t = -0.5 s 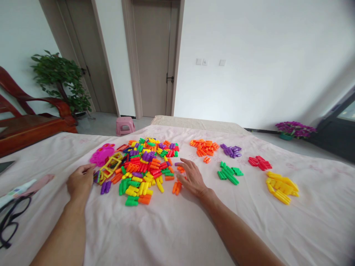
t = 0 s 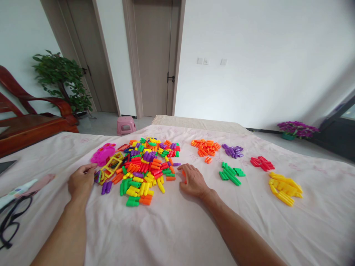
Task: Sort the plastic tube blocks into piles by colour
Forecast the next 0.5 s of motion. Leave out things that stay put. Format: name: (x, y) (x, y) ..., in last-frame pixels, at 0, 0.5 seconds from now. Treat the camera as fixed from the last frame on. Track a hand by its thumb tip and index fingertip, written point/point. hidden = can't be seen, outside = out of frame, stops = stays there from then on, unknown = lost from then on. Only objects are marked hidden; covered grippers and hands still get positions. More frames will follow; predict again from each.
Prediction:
right hand: (184, 183)/(178, 171) (189, 174)/(181, 172)

